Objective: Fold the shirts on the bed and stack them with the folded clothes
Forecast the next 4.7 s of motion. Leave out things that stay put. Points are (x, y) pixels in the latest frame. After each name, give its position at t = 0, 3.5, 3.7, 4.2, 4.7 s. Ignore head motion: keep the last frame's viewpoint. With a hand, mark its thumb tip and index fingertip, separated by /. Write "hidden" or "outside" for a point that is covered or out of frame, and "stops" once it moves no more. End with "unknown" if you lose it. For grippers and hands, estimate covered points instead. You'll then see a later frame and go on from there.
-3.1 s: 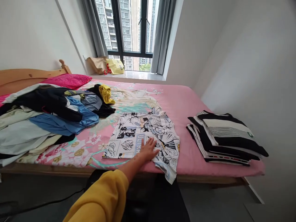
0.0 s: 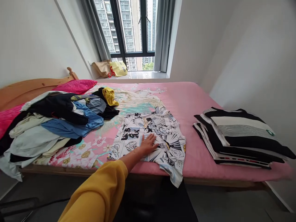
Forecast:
left hand: (155, 144)/(154, 136) (114, 162)/(117, 154) (112, 160)/(116, 155) (111, 157)/(115, 153) (108, 161)/(112, 157)

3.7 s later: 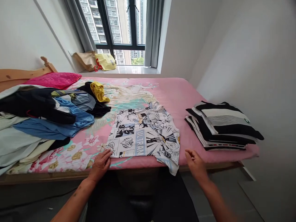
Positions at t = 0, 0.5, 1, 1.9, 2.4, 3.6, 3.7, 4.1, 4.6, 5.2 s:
white comic-print T-shirt: (144, 133) (145, 131) (144, 134) (141, 132) (139, 132) (143, 137) (144, 141) stops
left hand: (109, 158)/(113, 152) (107, 155)/(111, 150) (105, 159)/(109, 155) (117, 119)/(119, 115) (118, 115)/(118, 116) (126, 112)/(127, 111) (130, 116)/(130, 113) (130, 118)/(129, 113) (143, 134)/(141, 127) (113, 170)/(113, 157)
right hand: (186, 154)/(186, 152) (177, 143)/(176, 147) (176, 155)/(173, 159) (145, 130)/(142, 129) (147, 113)/(146, 110) (149, 111)/(150, 107) (149, 110)/(150, 107) (152, 127)/(152, 120) (160, 134)/(162, 128) (180, 166)/(181, 156)

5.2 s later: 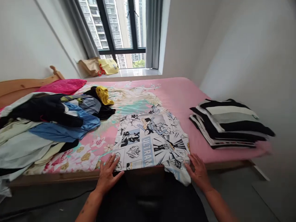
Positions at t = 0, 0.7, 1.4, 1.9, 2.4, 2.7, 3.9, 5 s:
white comic-print T-shirt: (149, 139) (149, 139) (146, 129) stops
left hand: (121, 170)/(120, 157) (114, 169)/(118, 163) (117, 136)/(115, 136) (117, 143)/(114, 140) (117, 143)/(115, 140) (118, 143)/(115, 140) (118, 144)/(116, 142) (135, 147)/(138, 146)
right hand: (187, 165)/(188, 155) (188, 171)/(183, 167) (176, 116)/(174, 119) (182, 131)/(182, 132) (179, 132)/(179, 129) (178, 133)/(179, 133) (183, 138)/(185, 140) (172, 140)/(168, 137)

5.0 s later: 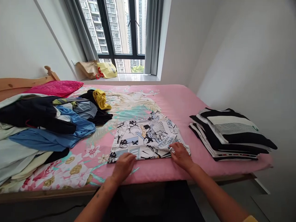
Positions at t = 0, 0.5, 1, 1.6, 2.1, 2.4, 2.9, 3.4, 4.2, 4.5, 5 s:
left hand: (134, 158)/(137, 158) (162, 152)/(160, 143) (160, 152)/(159, 141) (115, 165)/(115, 155) (112, 162)/(116, 155) (111, 161)/(116, 155) (107, 169)/(113, 161) (147, 165)/(150, 156) (127, 157)/(121, 148) (130, 140)/(131, 134) (123, 125)/(122, 122)
right hand: (174, 151)/(170, 147) (162, 143)/(158, 140) (164, 142)/(162, 136) (191, 150)/(193, 156) (187, 152)/(190, 157) (186, 151)/(190, 157) (190, 157)/(193, 160) (151, 169)/(151, 155) (168, 154)/(169, 145) (155, 138)/(153, 133) (155, 120)/(156, 116)

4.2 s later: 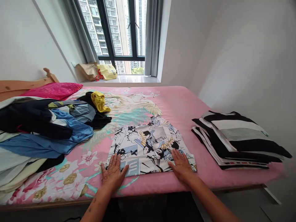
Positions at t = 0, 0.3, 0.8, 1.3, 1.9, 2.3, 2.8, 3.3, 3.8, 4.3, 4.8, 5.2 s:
white comic-print T-shirt: (149, 149) (149, 149) (149, 149) (142, 148) (149, 153) (149, 155) (145, 154) (149, 150) stops
left hand: (126, 164)/(120, 155) (129, 145)/(130, 139) (122, 129)/(121, 125) (120, 130)/(122, 127) (113, 147)/(117, 147) (112, 152)/(116, 150) (169, 151)/(160, 136) (161, 151)/(163, 145) (165, 134)/(167, 134) (171, 143)/(173, 136) (175, 148)/(177, 141) (174, 141)/(175, 137)
right hand: (169, 161)/(171, 151) (155, 143)/(154, 138) (156, 123)/(157, 119) (156, 119)/(157, 117) (173, 138)/(173, 138) (176, 143)/(173, 142) (176, 137)/(174, 133) (179, 138)/(174, 134) (178, 143)/(175, 141) (170, 140)/(166, 132) (174, 133)/(171, 128) (173, 128)/(173, 130)

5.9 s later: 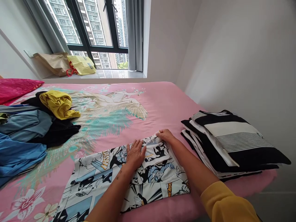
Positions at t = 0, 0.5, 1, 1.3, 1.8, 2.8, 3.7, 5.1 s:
white comic-print T-shirt: (127, 176) (124, 177) (124, 178) (124, 178) (123, 181) (124, 176) stops
left hand: (145, 147)/(144, 141) (146, 148)/(145, 141) (148, 148)/(146, 141) (153, 156)/(146, 142) (146, 162)/(150, 161) (157, 159)/(152, 141) (164, 141)/(161, 134) (154, 154)/(155, 145)
right hand: (156, 134)/(158, 137) (164, 142)/(169, 146) (168, 153)/(173, 160) (168, 154)/(173, 162) (170, 147)/(173, 153) (162, 137)/(163, 140) (168, 157)/(170, 163) unknown

